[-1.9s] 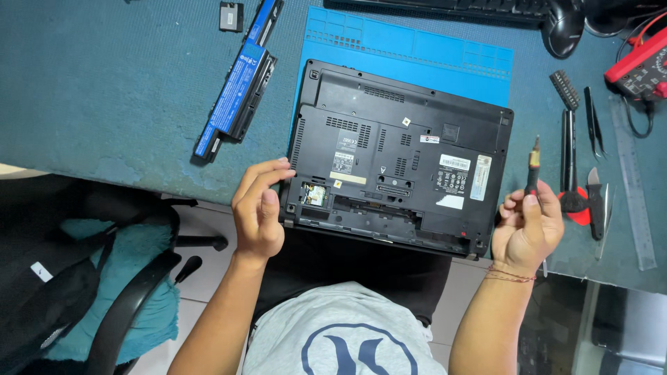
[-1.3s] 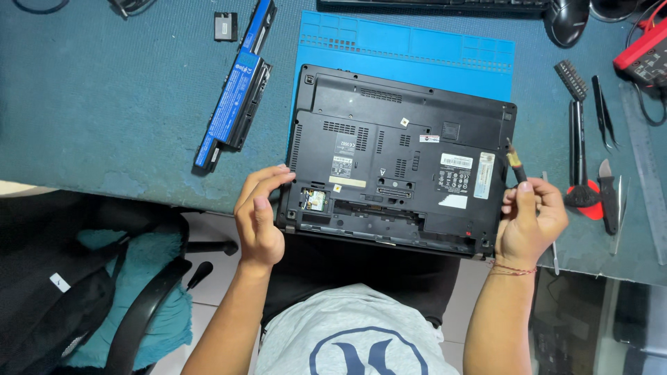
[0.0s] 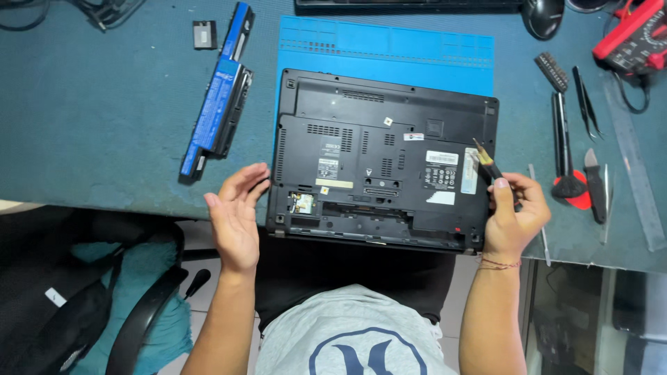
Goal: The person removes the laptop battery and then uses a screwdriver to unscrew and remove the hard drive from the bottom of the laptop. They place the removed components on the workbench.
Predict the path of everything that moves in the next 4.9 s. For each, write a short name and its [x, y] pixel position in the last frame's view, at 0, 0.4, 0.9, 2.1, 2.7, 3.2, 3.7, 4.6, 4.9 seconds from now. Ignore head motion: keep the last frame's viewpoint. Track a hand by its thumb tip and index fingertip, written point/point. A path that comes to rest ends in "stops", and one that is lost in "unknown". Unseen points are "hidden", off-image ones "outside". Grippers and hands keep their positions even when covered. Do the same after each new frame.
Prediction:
black screwdriver with yellowish tip: [492, 170] [487, 166] [443, 167] hidden hidden hidden hidden hidden hidden
left hand: [206, 194]/[255, 165] [256, 208]/[263, 189] [263, 233]/[260, 219] [263, 232]/[260, 217] [260, 232]/[261, 218] [261, 230]/[261, 221] [262, 230]/[261, 221] [263, 227]/[265, 223] [264, 226]/[265, 230]
right hand: [500, 177]/[504, 175] [499, 178]/[499, 174] [449, 172]/[457, 165] [232, 228]/[243, 220] [257, 232]/[242, 235] [238, 231]/[229, 239] [215, 229]/[234, 217] [238, 236]/[240, 229] [235, 234]/[237, 227]

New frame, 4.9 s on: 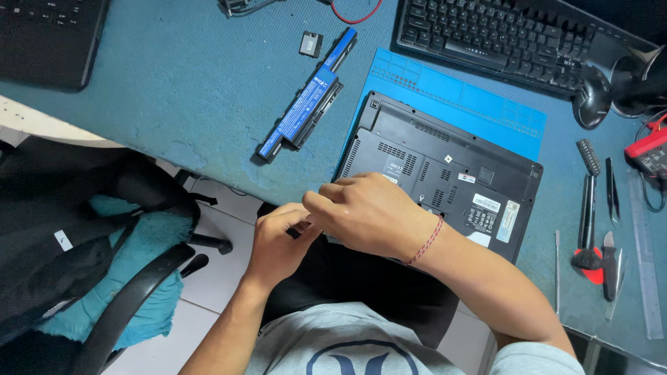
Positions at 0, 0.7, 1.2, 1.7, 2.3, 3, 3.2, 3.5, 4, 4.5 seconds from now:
black screwdriver with yellowish tip: hidden hidden hidden hidden [330, 211] [382, 188] [383, 190] [389, 190] [415, 194] [430, 186]
left hand: [325, 219]/[323, 224] [323, 222]/[321, 214] [320, 225]/[318, 211] [321, 226]/[319, 212] [325, 222]/[321, 211] [332, 215]/[330, 203] [342, 215]/[343, 207] [345, 210]/[348, 206] [370, 145]/[371, 146] [385, 54]/[388, 54]
right hand: [313, 217]/[318, 211] [327, 224]/[318, 207] [325, 218]/[316, 209] [325, 212]/[323, 207] [339, 212]/[333, 205] [387, 179]/[394, 175] [392, 179]/[399, 177] [398, 178]/[403, 178] [430, 183]/[439, 184] [443, 178]/[454, 184]

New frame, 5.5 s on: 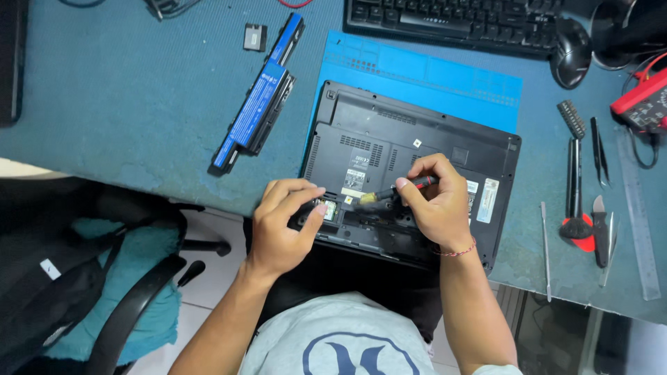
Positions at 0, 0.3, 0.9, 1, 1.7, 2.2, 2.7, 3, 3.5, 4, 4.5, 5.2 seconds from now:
black screwdriver with yellowish tip: [394, 190] [366, 211] [405, 209] [406, 209] [412, 223] [399, 222] [409, 197] [410, 194] [460, 202] [479, 218] [470, 214] [446, 215]
left hand: [325, 205]/[323, 190] [314, 252]/[311, 216] [334, 246]/[307, 212] [333, 246]/[305, 212] [344, 236]/[308, 193] [342, 232]/[308, 186] [340, 233]/[302, 186] [341, 234]/[288, 183] [344, 227]/[313, 192] [411, 257]/[408, 228] [408, 260]/[411, 223] [400, 260]/[411, 224]
right hand: [401, 178]/[412, 178] [368, 202]/[380, 203] [419, 196]/[431, 199] [422, 195]/[434, 198] [423, 216]/[438, 221] [406, 216]/[421, 219] [420, 187]/[436, 182] [422, 184]/[438, 176] [473, 193]/[493, 184] [495, 206]/[517, 198] [483, 203]/[500, 201] [457, 208]/[464, 206]

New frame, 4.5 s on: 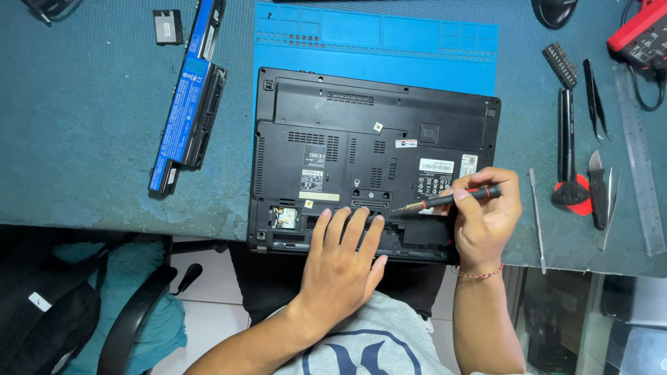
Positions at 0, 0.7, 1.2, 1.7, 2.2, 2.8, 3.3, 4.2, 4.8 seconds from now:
black screwdriver with yellowish tip: [446, 200] [416, 209] [385, 220] [383, 222] [384, 219] [382, 221] [384, 222] [388, 225] [399, 221]
left hand: [384, 258]/[381, 219] [376, 258]/[381, 221] [371, 264]/[379, 223] [369, 260]/[376, 226] [369, 262]/[376, 224] [362, 262]/[368, 244] [368, 266]/[370, 246] [373, 271]/[382, 231] [380, 276]/[380, 228]
right hand: [459, 187]/[478, 182] [428, 199]/[435, 196] [388, 212]/[405, 224] [386, 227]/[410, 232] [390, 226]/[403, 224] [399, 222]/[398, 233] [384, 216]/[402, 215] [391, 219]/[399, 218] [405, 226]/[407, 221]

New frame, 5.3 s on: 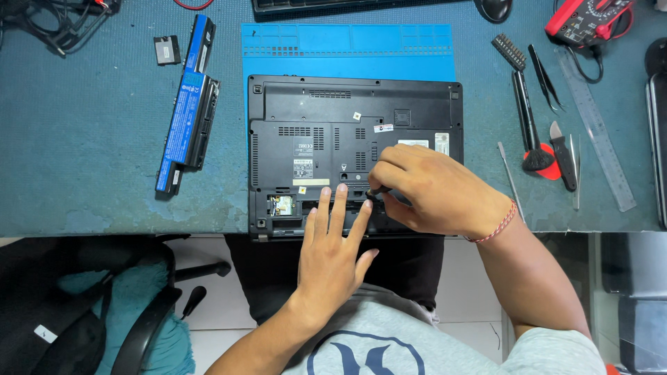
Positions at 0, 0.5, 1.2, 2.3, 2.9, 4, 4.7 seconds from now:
right hand: [383, 193]/[378, 187] [381, 195]/[372, 190] [371, 186]/[381, 184] [378, 197]/[373, 186] [368, 187]/[382, 183] [386, 183]/[381, 177] [373, 195]/[371, 185]

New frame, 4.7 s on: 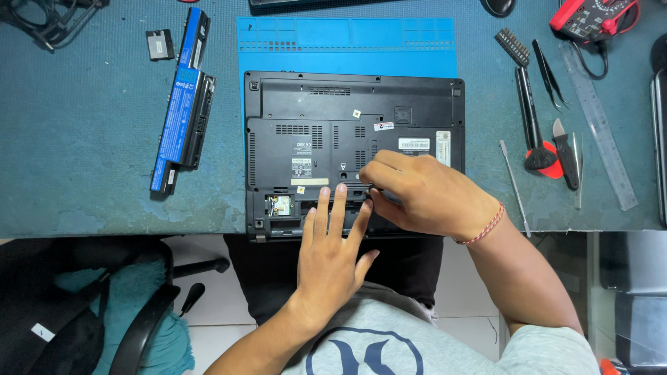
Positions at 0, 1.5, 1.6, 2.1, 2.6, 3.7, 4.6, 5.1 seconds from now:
right hand: [373, 195]/[371, 185] [386, 192]/[376, 186] [368, 189]/[391, 185] [377, 189]/[382, 187] [381, 198]/[379, 189] [371, 188]/[389, 186] [379, 183]/[379, 182] [379, 186]/[380, 189]

